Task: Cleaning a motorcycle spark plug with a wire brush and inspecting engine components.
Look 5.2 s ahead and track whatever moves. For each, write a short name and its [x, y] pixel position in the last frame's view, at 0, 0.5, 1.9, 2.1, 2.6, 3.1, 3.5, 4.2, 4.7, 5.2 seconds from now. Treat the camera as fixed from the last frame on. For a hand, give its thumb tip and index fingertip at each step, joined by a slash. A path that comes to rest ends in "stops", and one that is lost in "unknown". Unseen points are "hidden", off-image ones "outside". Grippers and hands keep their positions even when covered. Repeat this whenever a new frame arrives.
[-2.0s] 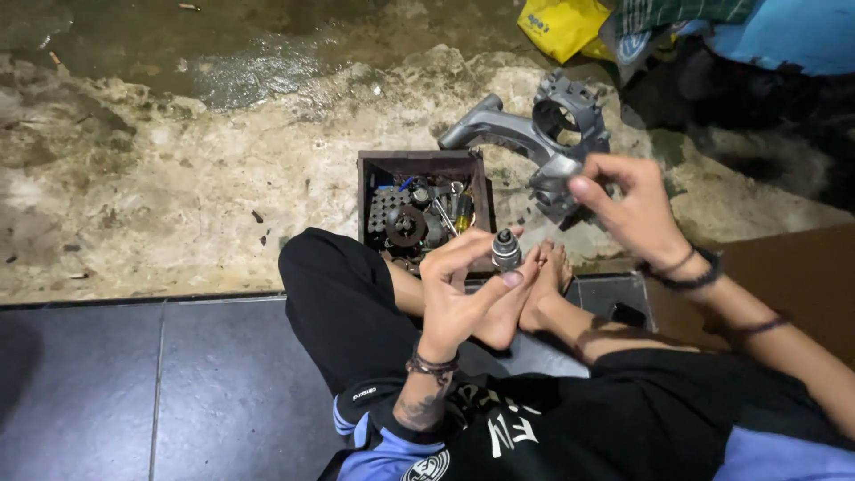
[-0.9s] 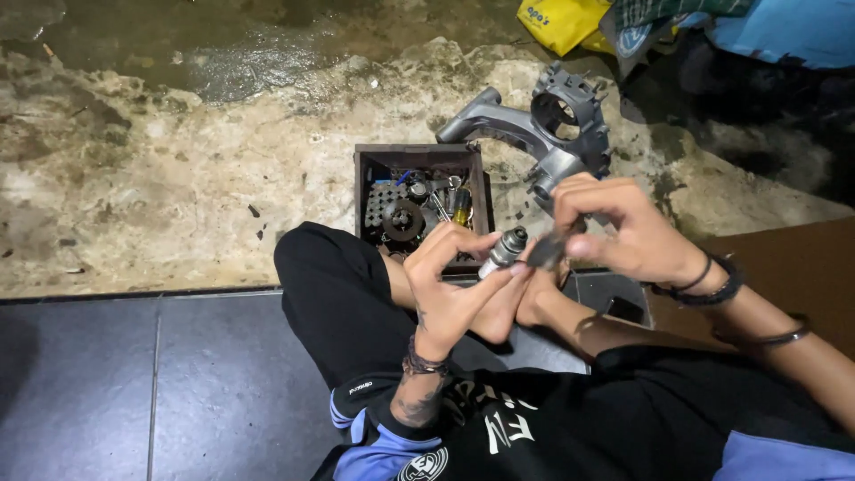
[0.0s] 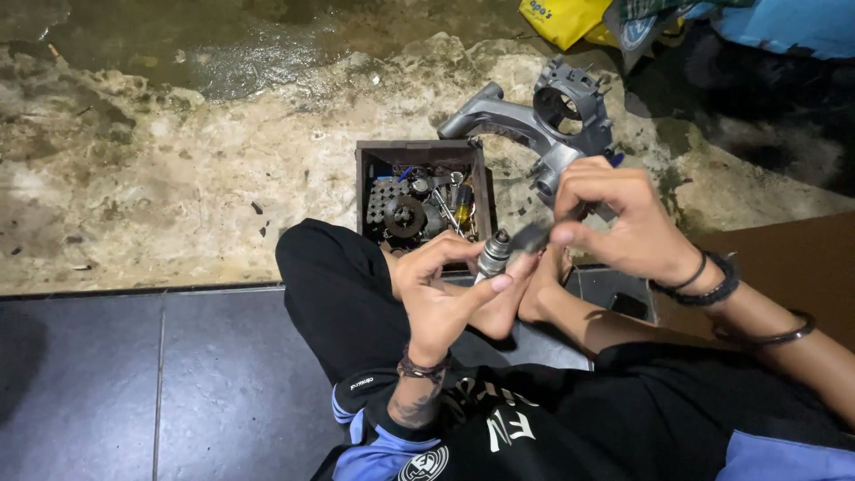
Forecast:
spark plug with white insulator: [493, 255] [498, 253] [484, 259] [488, 258] [496, 260] [503, 270] [505, 264] [506, 280] [519, 277] [520, 285]
small wire brush with blue handle: [561, 219] [548, 241] [557, 223] [553, 234] [568, 228] [571, 230] [573, 235] [576, 226] [575, 250] [582, 235]
left hand: [513, 276]/[491, 252] [498, 271]/[508, 244] [507, 276]/[474, 254] [508, 264]/[478, 251] [508, 270]/[479, 261] [523, 286]/[493, 261] [519, 294]/[497, 262] [489, 290]/[528, 286] [500, 280]/[529, 285] [501, 286]/[543, 301]
right hand: [546, 238]/[566, 234] [532, 265]/[558, 257] [531, 240]/[564, 240] [529, 253]/[561, 249] [542, 252]/[581, 246] [556, 244]/[589, 245] [548, 260]/[583, 248] [557, 248]/[588, 240] [558, 289]/[587, 264] [574, 272]/[591, 252]

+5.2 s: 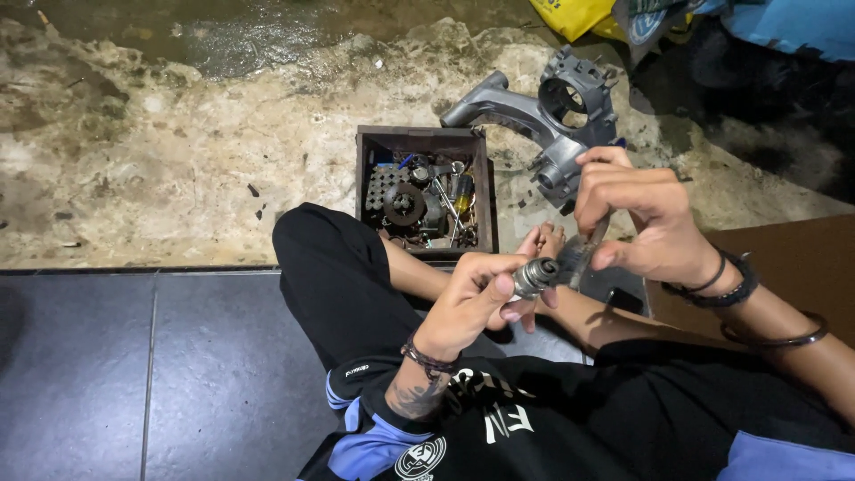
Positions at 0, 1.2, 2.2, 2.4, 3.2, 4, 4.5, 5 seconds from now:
spark plug with white insulator: [529, 279] [540, 283] [547, 291] [546, 286] [540, 279] [532, 302] [522, 300] [525, 300]
small wire brush with blue handle: [596, 230] [601, 237] [612, 231] [616, 230] [611, 225] [624, 204] [613, 219] [619, 219]
left hand: [510, 279]/[551, 295] [531, 301]/[543, 264] [541, 305]/[550, 273] [541, 301]/[551, 270] [537, 297]/[547, 261] [529, 318]/[528, 285] [535, 319]/[512, 287] [532, 319]/[514, 292]
right hand: [587, 268]/[603, 247] [579, 241]/[608, 251] [587, 243]/[621, 243] [592, 241]/[628, 244] [583, 233]/[620, 236] [601, 207]/[637, 225] [600, 256]/[626, 244] [595, 248]/[628, 235]

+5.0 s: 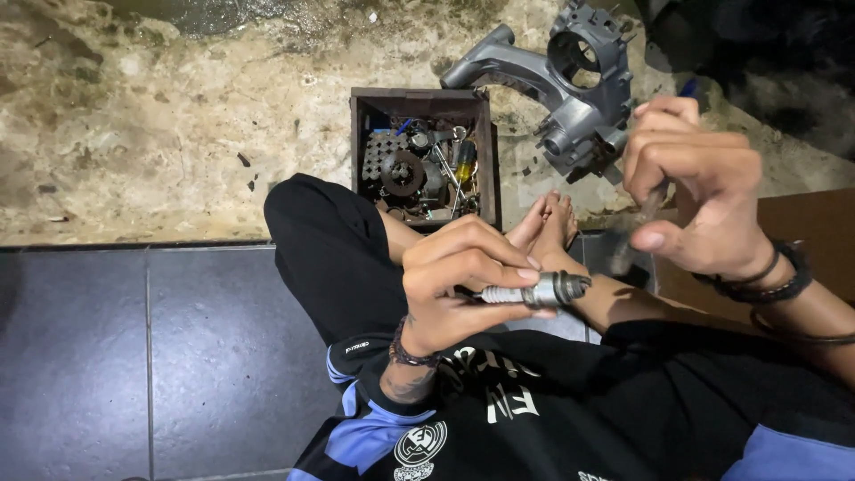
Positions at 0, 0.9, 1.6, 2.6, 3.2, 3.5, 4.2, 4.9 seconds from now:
spark plug with white insulator: [540, 290] [543, 288] [537, 278] [513, 253] [508, 257] [498, 265] [518, 250] [538, 253]
small wire brush with blue handle: [651, 203] [646, 220] [640, 227] [601, 224] [602, 223] [595, 227] [615, 225] [608, 235]
left hand: [546, 310]/[528, 282] [547, 307]/[531, 278] [548, 296]/[524, 273] [537, 268]/[496, 254] [532, 277]/[489, 258] [495, 288]/[485, 263] [515, 268]/[508, 246] [556, 282]/[518, 253]
right hand: [621, 236]/[658, 220] [624, 258]/[653, 240] [640, 279]/[639, 243] [595, 241]/[630, 243] [587, 245]/[628, 240] [574, 246]/[604, 240] [606, 246]/[633, 241] [595, 263]/[643, 248]

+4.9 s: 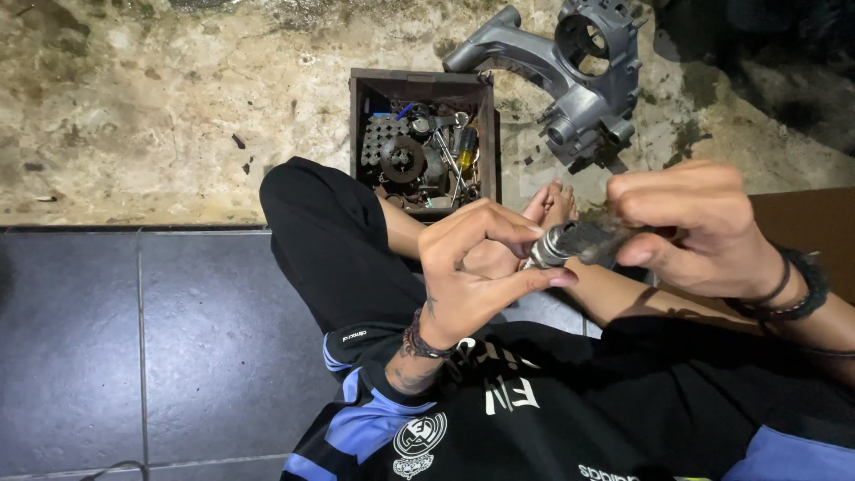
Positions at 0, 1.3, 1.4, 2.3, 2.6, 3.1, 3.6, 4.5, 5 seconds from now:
spark plug with white insulator: [548, 249] [536, 245] [539, 244] [536, 243] [535, 239] [558, 235] [572, 258] [585, 281] [589, 284]
small wire brush with blue handle: [623, 232] [625, 233] [625, 233] [628, 234] [616, 230] [636, 182] [667, 213] [664, 184] [639, 210]
left hand: [565, 279]/[527, 248] [551, 278]/[542, 219] [549, 272]/[539, 222] [550, 273]/[535, 224] [544, 249]/[528, 224] [548, 232]/[551, 208] [562, 258]/[567, 234] [570, 281]/[580, 256] [576, 287]/[582, 261]
right hand: [608, 261]/[658, 247] [603, 264]/[626, 241] [602, 266]/[626, 242] [600, 263]/[638, 245] [591, 260]/[629, 244] [630, 183]/[642, 162] [654, 189]/[669, 207] [630, 189]/[658, 209] [619, 198]/[646, 218]

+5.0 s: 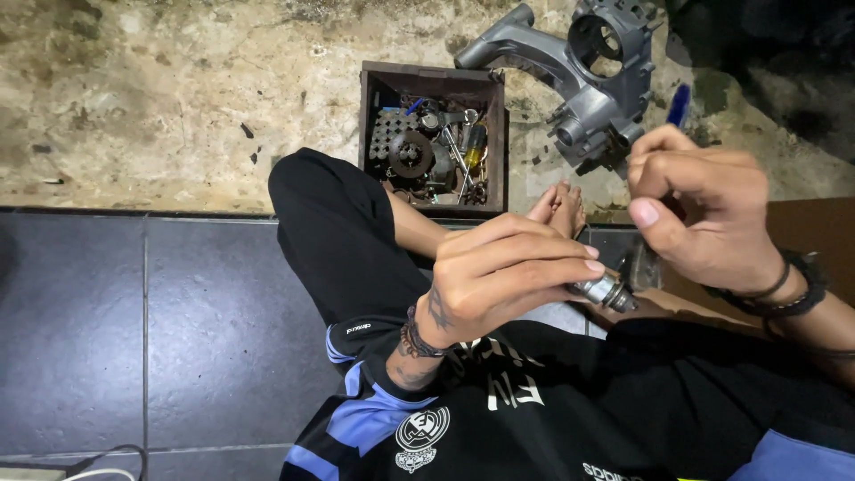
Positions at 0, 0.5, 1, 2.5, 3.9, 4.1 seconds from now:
spark plug with white insulator: [600, 289] [590, 260] [585, 247] [567, 206] [558, 246] [553, 241]
small wire brush with blue handle: [651, 216] [656, 214] [660, 200] [644, 192] [639, 203] [641, 203]
left hand: [586, 291]/[593, 264] [579, 262]/[588, 238] [577, 262]/[576, 224] [564, 243]/[561, 194] [561, 277]/[545, 225] [564, 271]/[540, 218]
right hand: [631, 203]/[656, 224] [627, 206]/[658, 218] [651, 159]/[668, 174] [611, 236]/[644, 196] [623, 246]/[650, 199] [622, 249]/[649, 203]

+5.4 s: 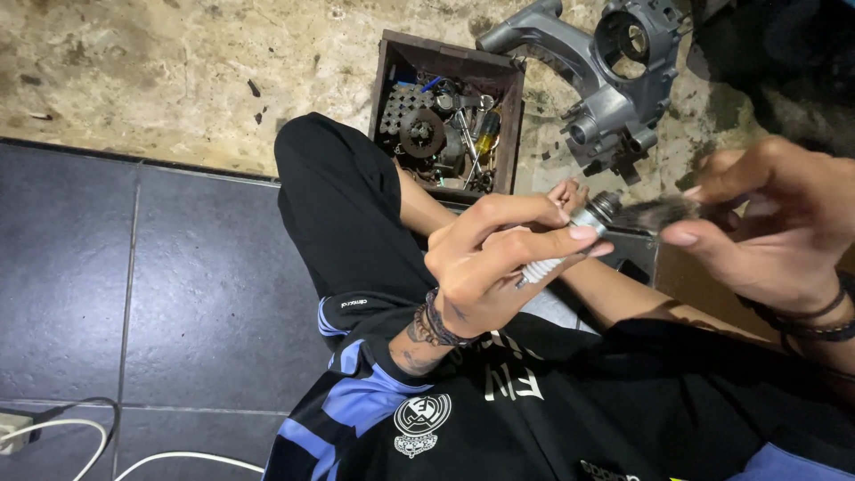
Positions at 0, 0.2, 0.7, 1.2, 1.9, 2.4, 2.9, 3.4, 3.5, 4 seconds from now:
spark plug with white insulator: [572, 235] [589, 247] [575, 241] [561, 234] [600, 255] [610, 268] [599, 272] [595, 239] stops
small wire brush with blue handle: [695, 207] [695, 210] [662, 214] [653, 221] [703, 215] [693, 247] [686, 195] [718, 236] [727, 234] [712, 244]
left hand: [601, 240]/[581, 228] [614, 248]/[606, 238] [591, 232]/[589, 227] [590, 269]/[553, 219] [599, 279]/[608, 237] [616, 301]/[628, 253] [607, 310]/[613, 261] [596, 258]/[596, 223] [595, 261]/[594, 222] [587, 259]/[591, 222]
right hand: [663, 230]/[715, 205] [657, 223]/[702, 210] [636, 234]/[674, 221] [623, 249]/[657, 231] [674, 257]/[709, 214] [693, 285]/[697, 262] [702, 223]/[663, 196] [629, 261]/[626, 210] [635, 265]/[631, 217] [620, 260]/[624, 220]

